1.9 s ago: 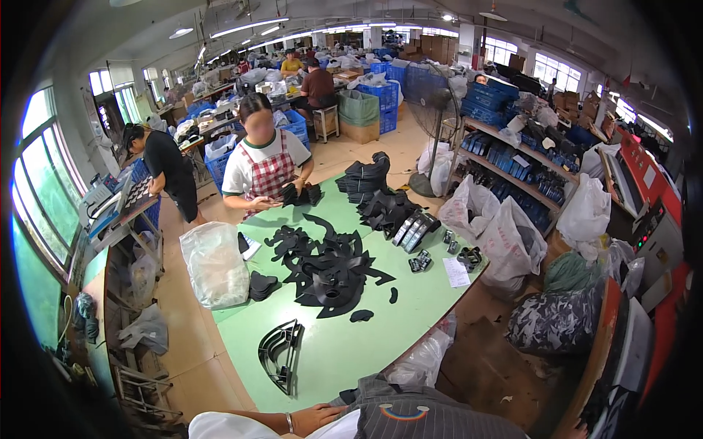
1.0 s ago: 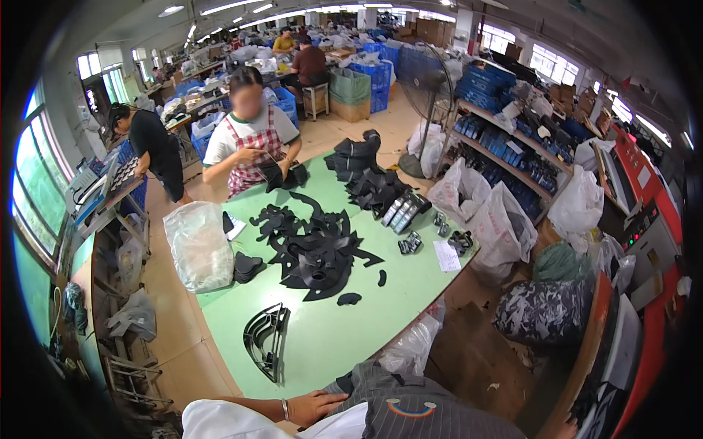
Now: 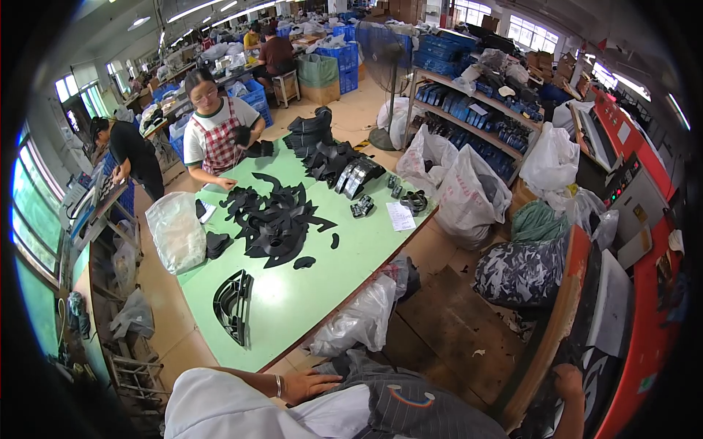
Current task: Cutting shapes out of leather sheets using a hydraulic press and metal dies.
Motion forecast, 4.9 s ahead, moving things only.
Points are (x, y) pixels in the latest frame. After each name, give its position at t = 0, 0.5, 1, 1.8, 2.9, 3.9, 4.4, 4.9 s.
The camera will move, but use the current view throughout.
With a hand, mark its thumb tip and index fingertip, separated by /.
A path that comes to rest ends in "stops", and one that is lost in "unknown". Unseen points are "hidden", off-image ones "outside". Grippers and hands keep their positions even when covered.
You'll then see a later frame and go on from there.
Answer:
curved metal cutting die: hidden (561, 387) (541, 433) hidden hidden hidden (549, 388) (591, 414)
left hand: (317, 397)/(338, 385) (334, 399)/(362, 391) (350, 386)/(381, 381) unknown
right hand: (558, 376)/(555, 373) (595, 379)/(596, 382) outside (529, 436)/outside (531, 413)/(535, 423) (522, 432)/outside (530, 418)/(541, 415) (569, 432)/(572, 435)

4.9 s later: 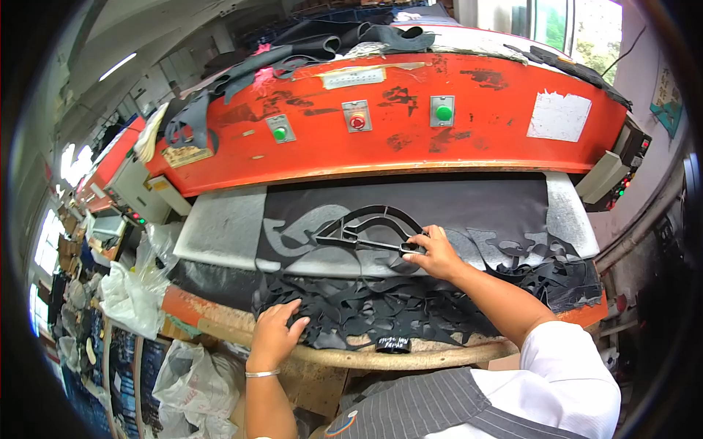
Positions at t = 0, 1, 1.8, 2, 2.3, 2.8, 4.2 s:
curved metal cutting die: (373, 230) (390, 195) (392, 213) (387, 213) (395, 212) (396, 214) hidden
sliding press table with wooden handle: (384, 280) (384, 280) (384, 280) (384, 280) (384, 280) (372, 281) (378, 295)
left hand: (306, 323)/(296, 305) (404, 237)/(390, 225) (372, 239)/(364, 229) (373, 239)/(365, 228) (373, 241)/(365, 229) (374, 246)/(366, 234) (356, 360)/(350, 356)
right hand: (406, 260)/(409, 242) (400, 198)/(401, 188) (391, 201)/(385, 195) (404, 212)/(405, 191) (414, 236)/(423, 216) (420, 241)/(428, 223) (440, 369)/(440, 352)

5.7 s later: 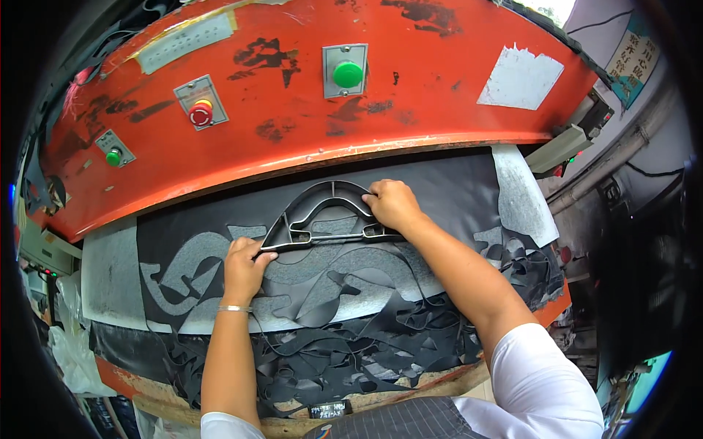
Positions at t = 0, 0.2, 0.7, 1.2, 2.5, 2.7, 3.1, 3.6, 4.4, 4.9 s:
curved metal cutting die: (330, 217) (337, 215) (336, 215) (337, 231) (337, 231) (337, 231) (304, 228) (388, 191) (435, 206) (434, 201)
sliding press table with wooden handle: (330, 313) (330, 313) (330, 313) (314, 324) (331, 341) (321, 326) (322, 320) (335, 319) (387, 316) (387, 316)
left hand: (273, 257)/(267, 242) (268, 253)/(265, 245) (268, 249)/(265, 243) (253, 258)/(245, 242) (302, 431)/(297, 433) (299, 429)/(295, 435) (298, 425)/(295, 433) (285, 422)/(285, 424) (423, 252)/(415, 235) (421, 250)/(415, 232)
right hand: (366, 197)/(374, 197) (394, 233)/(390, 200) (403, 242)/(397, 206) (411, 255)/(415, 208) (420, 419)/(414, 407) (405, 354)/(398, 340) (300, 216)/(296, 211) (406, 150)/(392, 128) (483, 207)/(484, 205) (466, 234)/(477, 213)

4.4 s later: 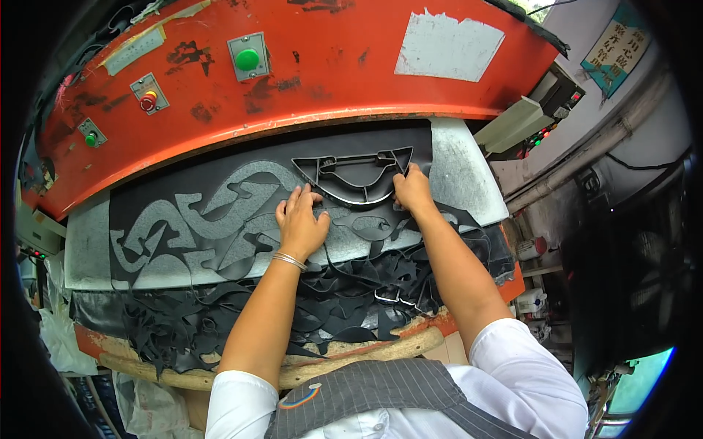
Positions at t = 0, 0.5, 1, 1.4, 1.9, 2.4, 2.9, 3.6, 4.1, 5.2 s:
curved metal cutting die: (356, 178) (354, 173) (353, 173) hidden hidden hidden (353, 183) (273, 410) outside outside
sliding press table with wooden handle: (294, 280) (294, 280) (284, 284) (267, 296) (267, 296) (286, 278) (289, 273) (247, 279) stops
left hand: (325, 215)/(318, 199) (323, 213)/(318, 196) (319, 213)/(314, 196) (93, 226)/(80, 225) (191, 344)/(187, 333) (325, 380)/(319, 379) (326, 375)/(322, 377) outside/(277, 422) outside outside
right hand: (398, 175)/(404, 175) (379, 202)/(393, 182) (378, 203)/(390, 182) (263, 215)/(284, 158) (320, 373)/(328, 349) (372, 379)/(370, 364) (361, 224)/(348, 173) outside/(285, 428) outside outside

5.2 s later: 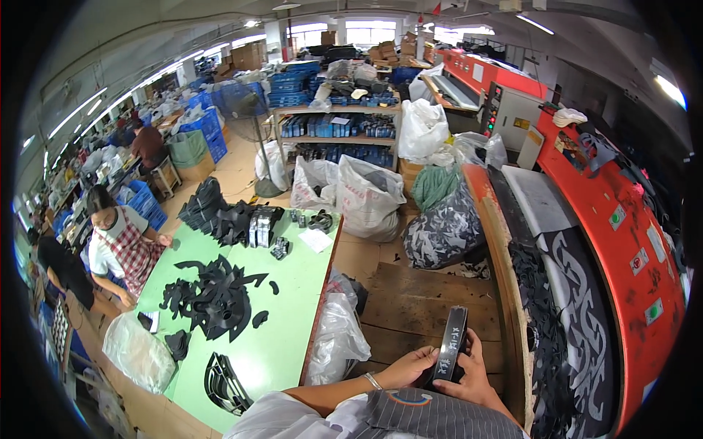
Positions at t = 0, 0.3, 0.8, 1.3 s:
curved metal cutting die: (450, 347) (467, 359) (527, 368) hidden
bunch of cut black leather pieces: (429, 371) (439, 361) (433, 382) (278, 313)
left hand: (434, 349)/(447, 355) (432, 354)/(429, 362) (426, 370)/(425, 381) (279, 307)/(277, 310)
right hand: (434, 388)/(444, 356) (458, 403)/(466, 367) (552, 352)/(534, 343) (590, 356)/(585, 357)

